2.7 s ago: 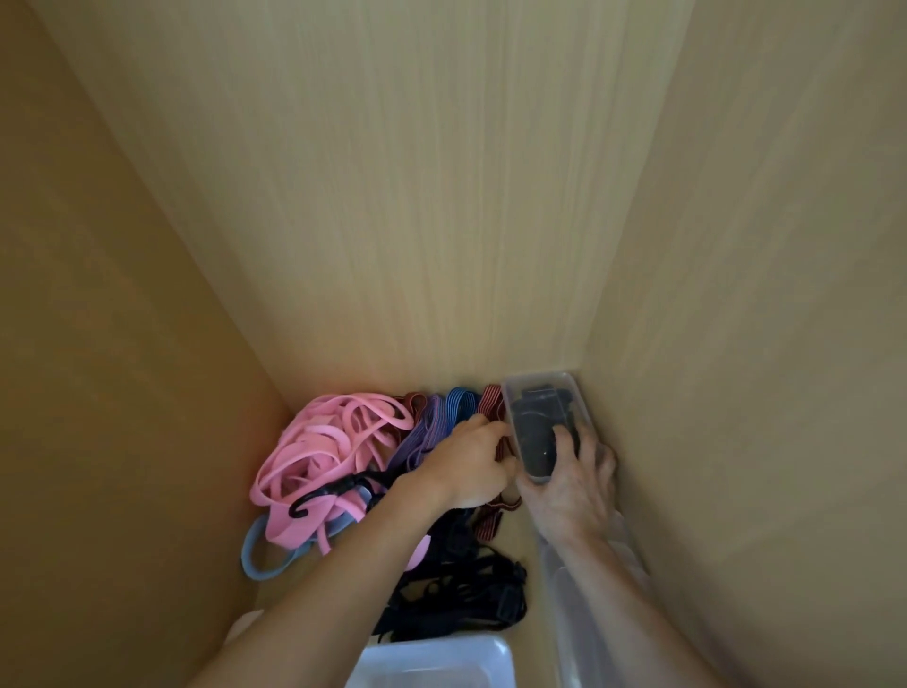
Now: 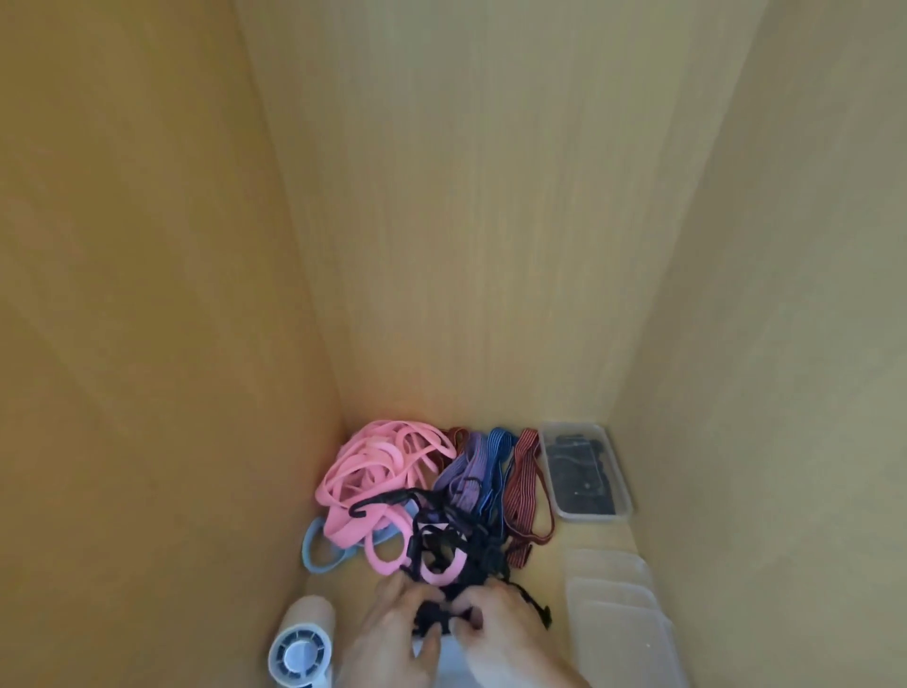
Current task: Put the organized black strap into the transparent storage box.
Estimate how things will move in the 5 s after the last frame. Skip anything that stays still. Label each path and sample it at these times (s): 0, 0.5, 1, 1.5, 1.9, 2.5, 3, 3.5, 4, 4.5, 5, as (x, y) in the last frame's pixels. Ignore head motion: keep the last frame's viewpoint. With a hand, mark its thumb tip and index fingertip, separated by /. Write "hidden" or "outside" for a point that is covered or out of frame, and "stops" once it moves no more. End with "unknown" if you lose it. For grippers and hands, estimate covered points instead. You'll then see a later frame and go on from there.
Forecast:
black strap with hooks: (445, 613) (458, 583) (514, 506) (492, 487) (504, 452) (494, 418) (465, 344) (495, 322) (508, 358) (555, 364) (533, 406)
left hand: (430, 632)/(441, 598) (439, 525)/(451, 531) (474, 477)/(473, 520) (507, 463)/(523, 471) (509, 456)/(518, 398) (500, 417)/(495, 437) (467, 335)/(471, 341) (460, 343)/(467, 354) (462, 430)/(423, 407) (577, 441)/(568, 353) (493, 315)/(527, 303)
right hand: (445, 609)/(445, 607) (471, 528)/(462, 544) (496, 380)/(482, 380) (495, 349)/(479, 348) (519, 323)/(506, 319) (536, 310)/(507, 310) (496, 390)/(486, 388) (572, 318)/(568, 323) (569, 308)/(556, 284) (571, 304)/(562, 289) (556, 352)/(533, 301)

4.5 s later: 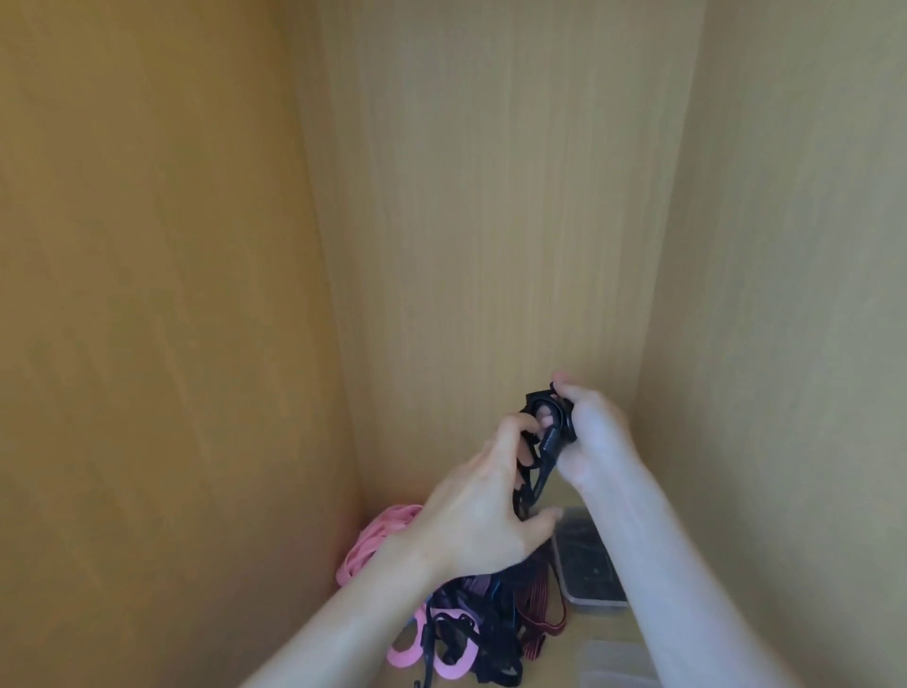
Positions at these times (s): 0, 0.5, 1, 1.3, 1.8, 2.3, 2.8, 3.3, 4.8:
black strap with hooks: (544, 440) (528, 475) (499, 484) (509, 501) (492, 528) (521, 524) (502, 496) (491, 430) (464, 465)
left hand: (557, 498)/(545, 426) (486, 397)/(513, 389) (481, 368)/(484, 378) (448, 342)/(463, 354) (452, 367)/(462, 366) (482, 368)/(498, 374) (501, 356)/(522, 357) (451, 307)/(473, 306) (458, 350)/(474, 348)
right hand: (552, 390)/(545, 378) (541, 428)/(523, 388) (529, 382)/(524, 391) (564, 349)/(545, 370) (566, 375)/(551, 369) (574, 366)/(562, 373) (493, 422)/(513, 387) (528, 516)/(518, 518) (485, 493)/(512, 449)

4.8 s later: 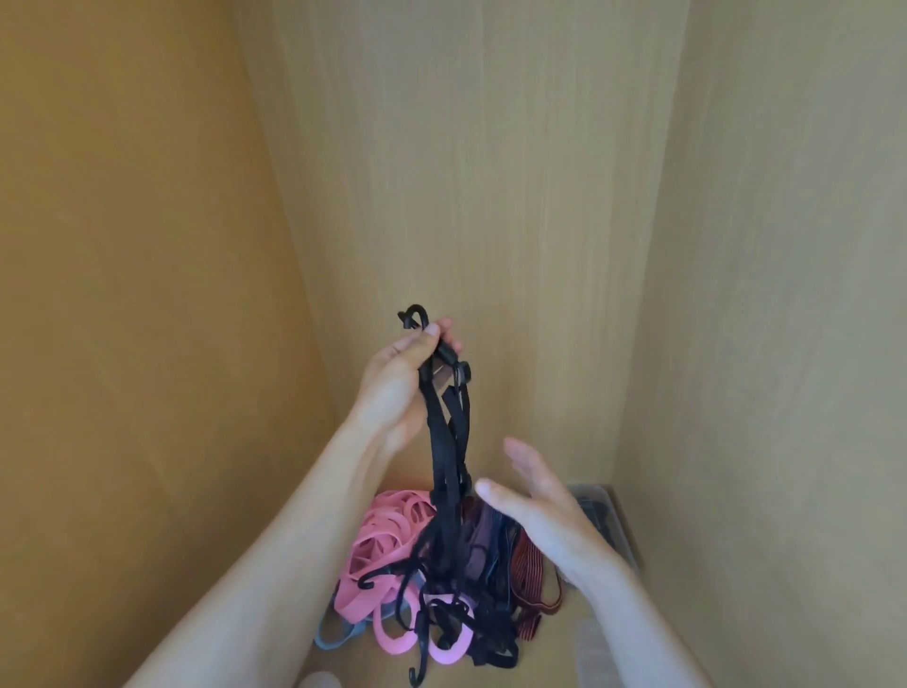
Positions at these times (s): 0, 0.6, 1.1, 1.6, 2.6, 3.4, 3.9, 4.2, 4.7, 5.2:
black strap with hooks: (448, 454) (522, 514) (550, 513) (531, 425) (509, 448) (483, 451) (463, 503) (464, 487) (462, 496) (448, 508)
left hand: (437, 332)/(455, 329) (424, 381)/(440, 384) (466, 453)/(490, 432) (476, 434)/(468, 448) (531, 430)/(541, 454) (488, 499)/(474, 497) (460, 535)/(459, 537) (468, 502)/(463, 505) (466, 489)/(496, 483) (460, 488)/(469, 490)
right hand: (470, 483)/(500, 433) (462, 417)/(473, 433) (479, 454)/(461, 459) (517, 430)/(524, 444) (516, 385)/(525, 404) (512, 421)/(522, 403) (468, 520)/(488, 516) (473, 496)/(470, 498) (464, 526)/(484, 456) (475, 571)/(479, 481)

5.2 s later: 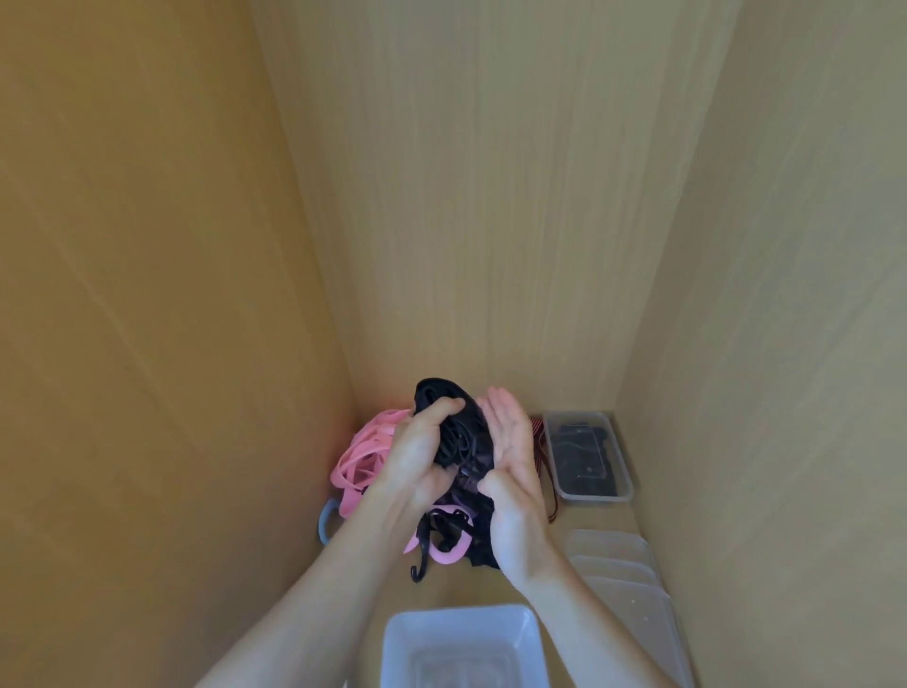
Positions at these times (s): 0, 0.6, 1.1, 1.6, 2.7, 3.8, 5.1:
black strap with hooks: (453, 426) (424, 532) (415, 640) (463, 644) (464, 643) (462, 648) (446, 656)
transparent storage box: (463, 653) (463, 653) (463, 653) outside (457, 676) (480, 658) (472, 657)
left hand: (467, 407)/(475, 409) (442, 512)/(452, 504) (441, 615)/(431, 593) (462, 652)/(456, 627) (466, 682)/(467, 640) (429, 653)/(452, 625) (414, 641)/(433, 599)
right hand: (482, 484)/(488, 400) (508, 549)/(485, 512) (483, 621)/(468, 604) (494, 622)/(483, 618) (463, 652)/(474, 645) (482, 650)/(483, 623) (463, 635)/(464, 623)

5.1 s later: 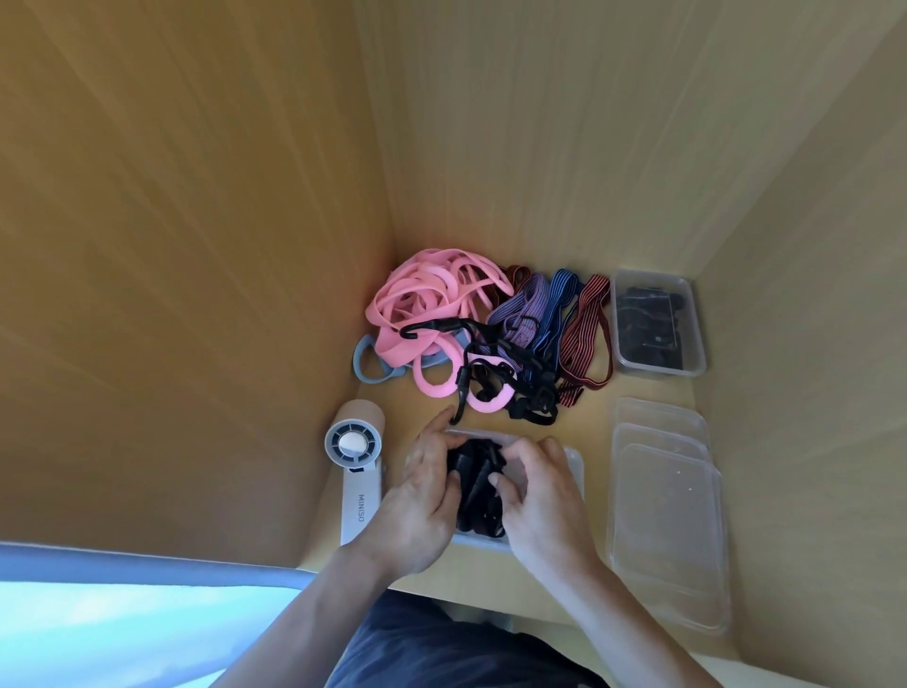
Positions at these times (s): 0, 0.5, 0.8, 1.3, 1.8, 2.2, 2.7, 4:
black strap with hooks: (499, 365) (499, 365) (499, 365) (499, 365) (499, 365) (499, 365) (504, 353) (617, 221)
left hand: (448, 467)/(470, 435) (443, 471)/(464, 443) (471, 475)/(470, 446) (480, 484)/(469, 445) (490, 486)/(476, 437) (492, 483)/(478, 433) (456, 431)/(450, 397) (590, 180)/(611, 244)
right hand: (496, 471)/(498, 461) (492, 497)/(482, 448) (485, 486)/(486, 455) (493, 505)/(473, 487) (520, 472)/(503, 479) (547, 421)/(535, 412) (519, 360)/(525, 348) (612, 167)/(616, 143)

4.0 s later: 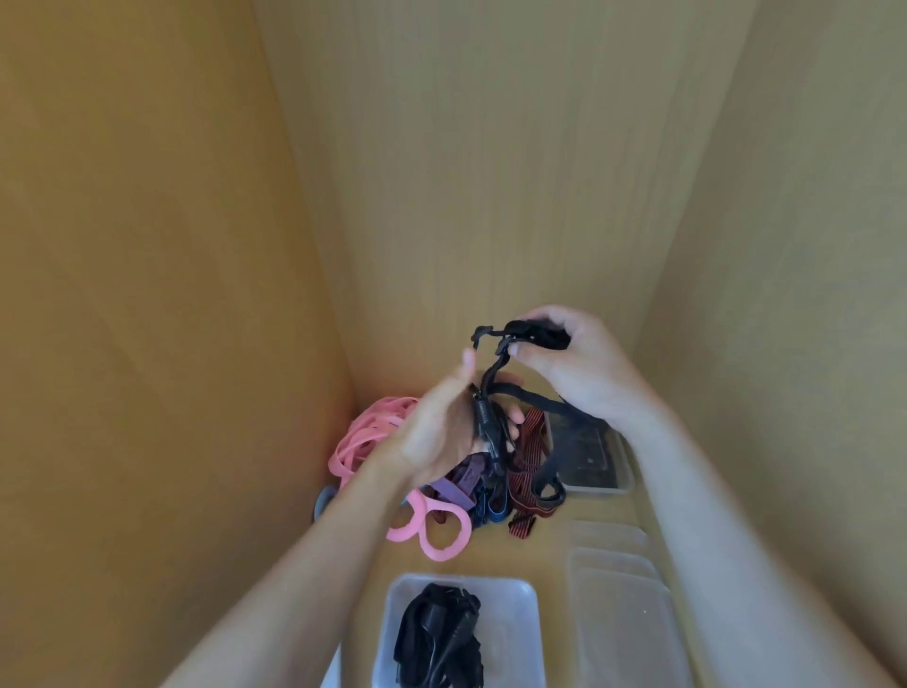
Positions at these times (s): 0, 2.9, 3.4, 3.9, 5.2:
black strap with hooks: (517, 383) (496, 444) (497, 429) (493, 428) (497, 404)
right hand: (509, 343)/(508, 329) (518, 449)/(507, 441) (551, 458)/(540, 468) (553, 405)/(565, 410) (539, 365)/(515, 359)

